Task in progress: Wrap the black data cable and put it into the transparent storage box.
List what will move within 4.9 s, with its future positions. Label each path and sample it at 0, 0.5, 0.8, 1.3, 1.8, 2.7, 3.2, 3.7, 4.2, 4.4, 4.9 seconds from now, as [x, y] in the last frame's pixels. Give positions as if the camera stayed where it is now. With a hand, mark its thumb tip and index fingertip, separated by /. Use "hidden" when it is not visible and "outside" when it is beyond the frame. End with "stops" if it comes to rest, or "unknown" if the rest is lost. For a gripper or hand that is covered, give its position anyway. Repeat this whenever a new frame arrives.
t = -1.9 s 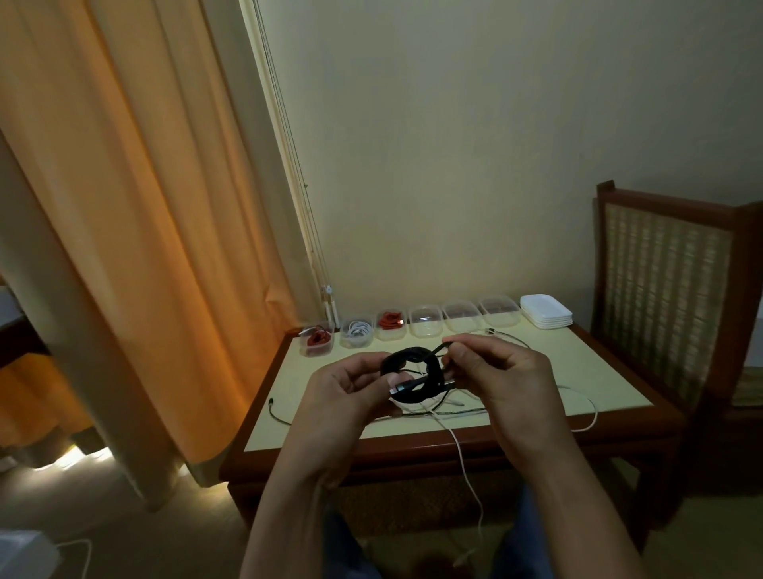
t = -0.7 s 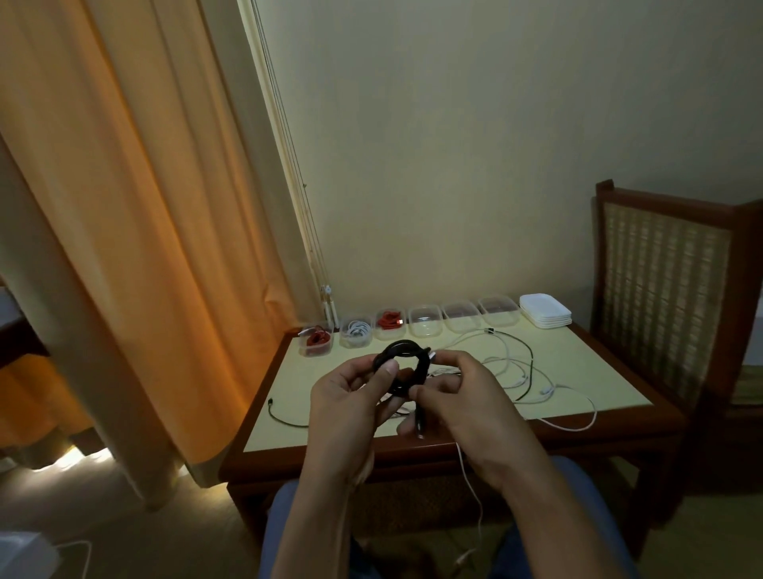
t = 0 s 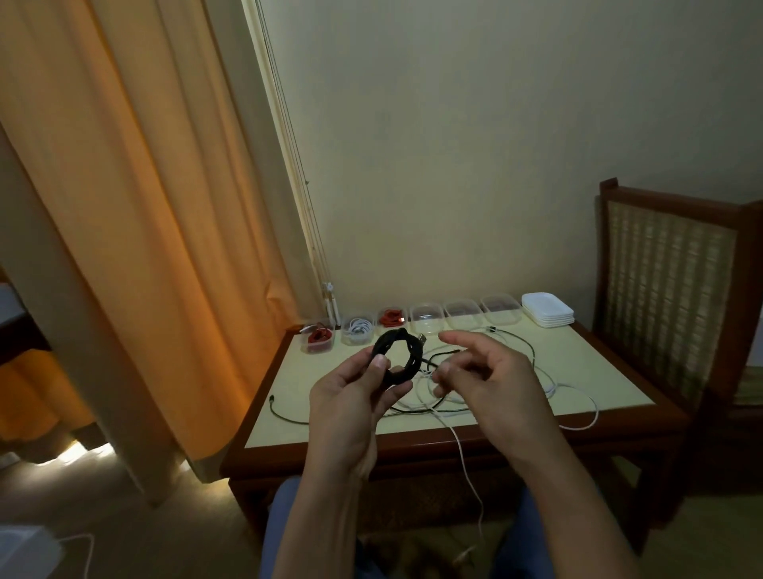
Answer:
black data cable: [398, 357] [408, 345] [398, 321] [390, 296] [390, 322] stops
black data cable: [408, 411] [408, 411] [408, 411] [408, 411] [408, 411] [410, 399] [404, 357] [398, 236] [400, 195] [397, 203] [410, 191]
left hand: [383, 364]/[388, 353] [396, 356]/[401, 347] [386, 324]/[387, 320] [381, 297]/[380, 295] [381, 322]/[377, 325] [391, 365]/[381, 364] [387, 322]/[386, 327] [377, 216]/[377, 214] [339, 206]/[344, 212] [350, 191]/[352, 196] [375, 203]/[377, 213]
right hand: [445, 363]/[438, 333] [419, 359]/[415, 342] [410, 332]/[408, 322] [398, 298]/[395, 295] [396, 321]/[392, 321] [413, 354]/[410, 353] [410, 332]/[404, 338] [402, 224]/[396, 226] [455, 153]/[451, 153] [449, 200]/[451, 187] [439, 161]/[430, 168]

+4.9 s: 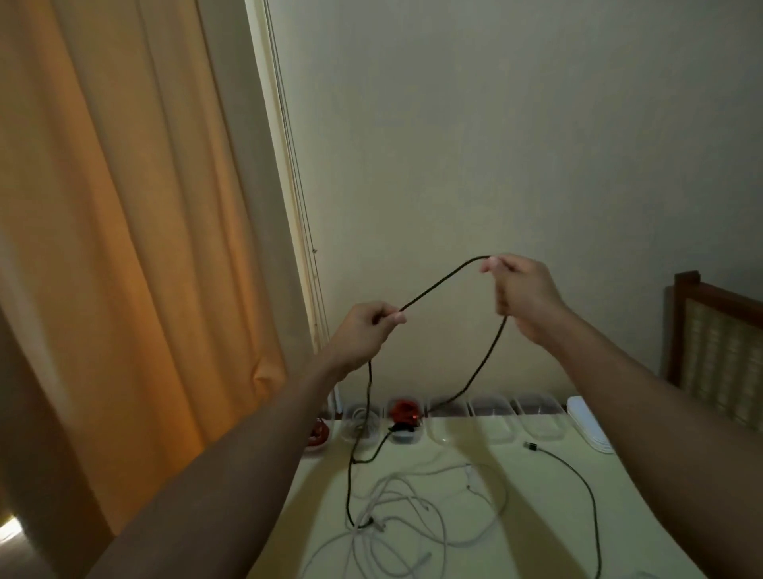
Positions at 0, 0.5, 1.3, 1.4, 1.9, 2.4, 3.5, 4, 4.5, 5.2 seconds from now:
black data cable: [444, 279] [445, 358] [437, 392] [449, 416] outside outside outside outside outside outside
left hand: [401, 313]/[402, 324] [403, 330]/[405, 338] [413, 336]/[423, 353] [413, 347]/[425, 365] [447, 572]/[478, 573] outside/[390, 526] outside outside outside outside
right hand: [494, 262]/[482, 272] [444, 344]/[440, 314] [442, 351]/[432, 364] [454, 354]/[447, 376] [535, 442]/[527, 462] outside outside outside outside outside

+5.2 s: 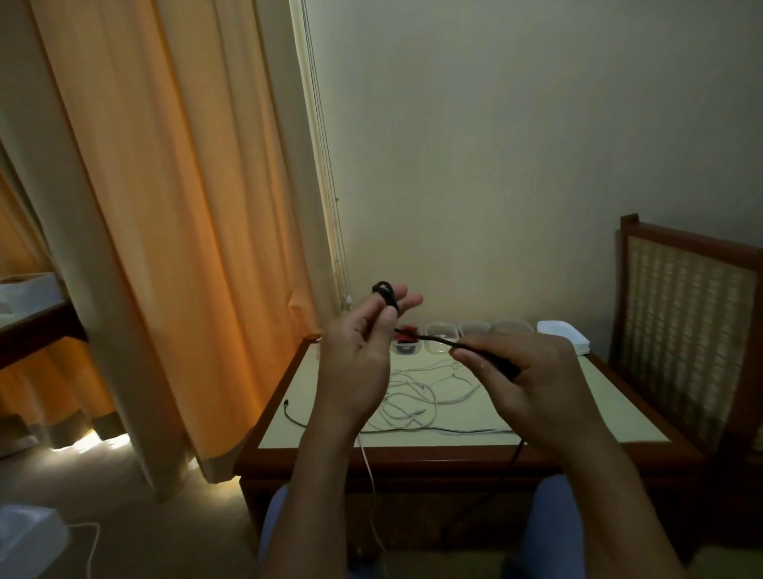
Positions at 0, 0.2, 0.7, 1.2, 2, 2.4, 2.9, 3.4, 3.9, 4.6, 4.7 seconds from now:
black data cable: [387, 298] [438, 350] [423, 355] [405, 326] [458, 393] [379, 334] [436, 382] [413, 368] [404, 341] [452, 381] [450, 388]
left hand: [389, 307]/[407, 283] [429, 356]/[458, 357] [410, 375]/[452, 351] [400, 352]/[410, 301] [430, 416]/[488, 395] [381, 373]/[389, 306] [415, 408]/[455, 378] [404, 407]/[448, 351] [404, 381]/[418, 320] [454, 396]/[470, 395] [447, 389]/[465, 407]
right hand: [460, 351]/[450, 344] [469, 344]/[468, 333] [455, 355]/[444, 349] [443, 397]/[432, 393] [482, 358]/[467, 345] [444, 404]/[432, 398] [466, 372]/[465, 367] [452, 372]/[442, 371] [438, 398]/[431, 398] [466, 364]/[464, 359] [466, 362]/[455, 356]

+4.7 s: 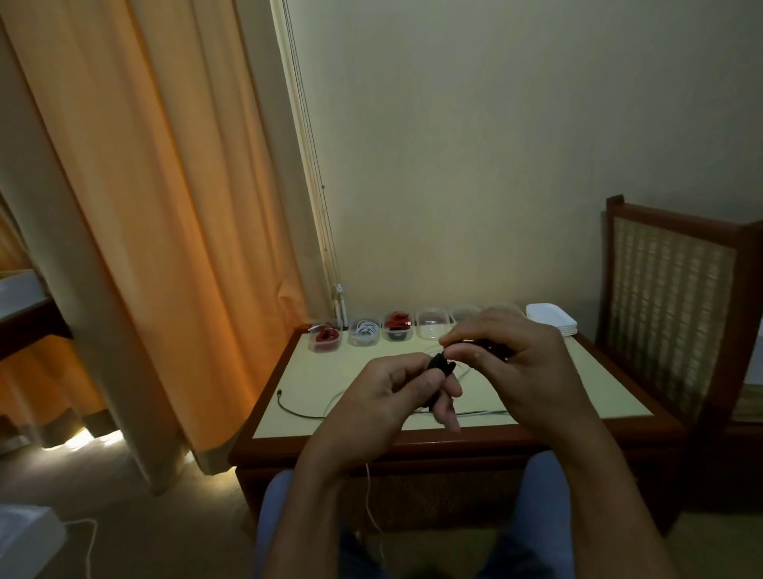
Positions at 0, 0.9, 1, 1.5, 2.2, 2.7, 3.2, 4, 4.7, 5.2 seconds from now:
black data cable: [439, 369] [431, 355] [427, 360] [452, 353] [421, 357] [433, 373] [440, 384] [420, 342] [416, 358] [412, 343]
left hand: [436, 370]/[454, 388] [403, 321]/[433, 369] [398, 317]/[424, 359] [441, 355]/[454, 340] [397, 339]/[424, 350] [414, 354]/[436, 368] [425, 363]/[444, 380] [404, 333]/[425, 338] [400, 344]/[417, 343] [390, 333]/[408, 339]
right hand: [454, 343]/[443, 337] [441, 349]/[418, 337] [435, 352]/[413, 341] [464, 332]/[449, 318] [463, 356]/[447, 349] [474, 332]/[473, 317] [469, 332]/[461, 323] [427, 357]/[424, 338] [523, 303]/[506, 287] [458, 343]/[453, 337]

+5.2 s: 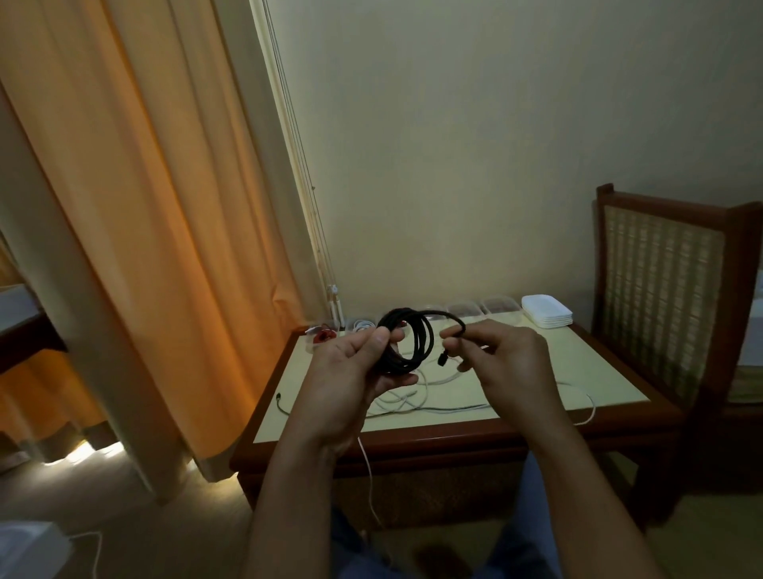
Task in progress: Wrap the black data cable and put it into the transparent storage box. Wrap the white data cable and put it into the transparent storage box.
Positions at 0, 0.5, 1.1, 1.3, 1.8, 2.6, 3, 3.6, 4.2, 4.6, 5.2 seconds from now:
black data cable: [404, 340] [420, 348] [419, 338] [419, 333] [413, 336] [408, 317] [420, 338] [406, 318] [422, 277] [423, 281] [422, 294]
left hand: [381, 332]/[400, 337] [403, 342]/[424, 352] [398, 332]/[418, 330] [398, 328]/[417, 329] [402, 338]/[414, 331] [389, 315]/[399, 308] [403, 333]/[414, 326] [391, 336]/[397, 330] [415, 303]/[414, 300] [418, 299]/[418, 301] [411, 312]/[416, 314]
right hand: [450, 339]/[445, 333] [464, 318]/[447, 319] [438, 329]/[414, 341] [445, 318]/[400, 322] [440, 335]/[420, 333] [470, 332]/[458, 338] [442, 342]/[441, 341] [428, 336]/[424, 325] [436, 304]/[436, 302] [435, 299]/[436, 300] [432, 309]/[432, 312]

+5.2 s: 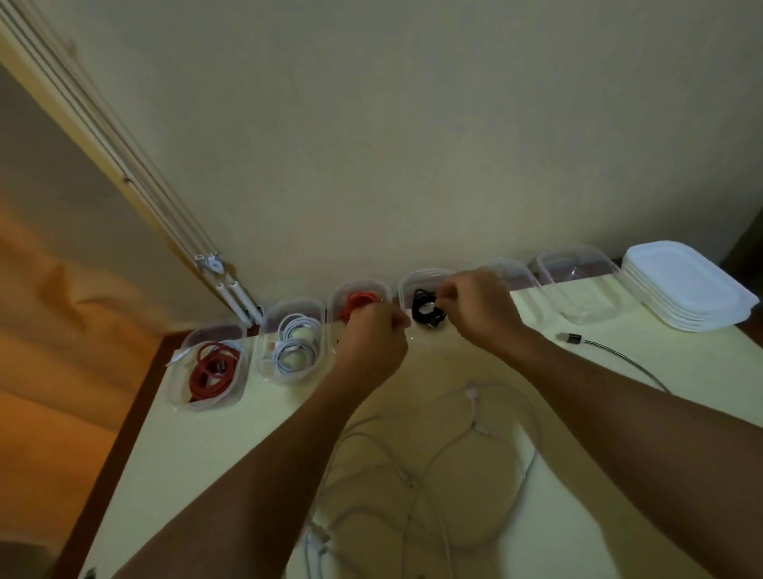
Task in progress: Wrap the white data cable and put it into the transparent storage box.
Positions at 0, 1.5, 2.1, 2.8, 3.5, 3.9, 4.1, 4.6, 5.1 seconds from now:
black data cable: [428, 308] [431, 343] stops

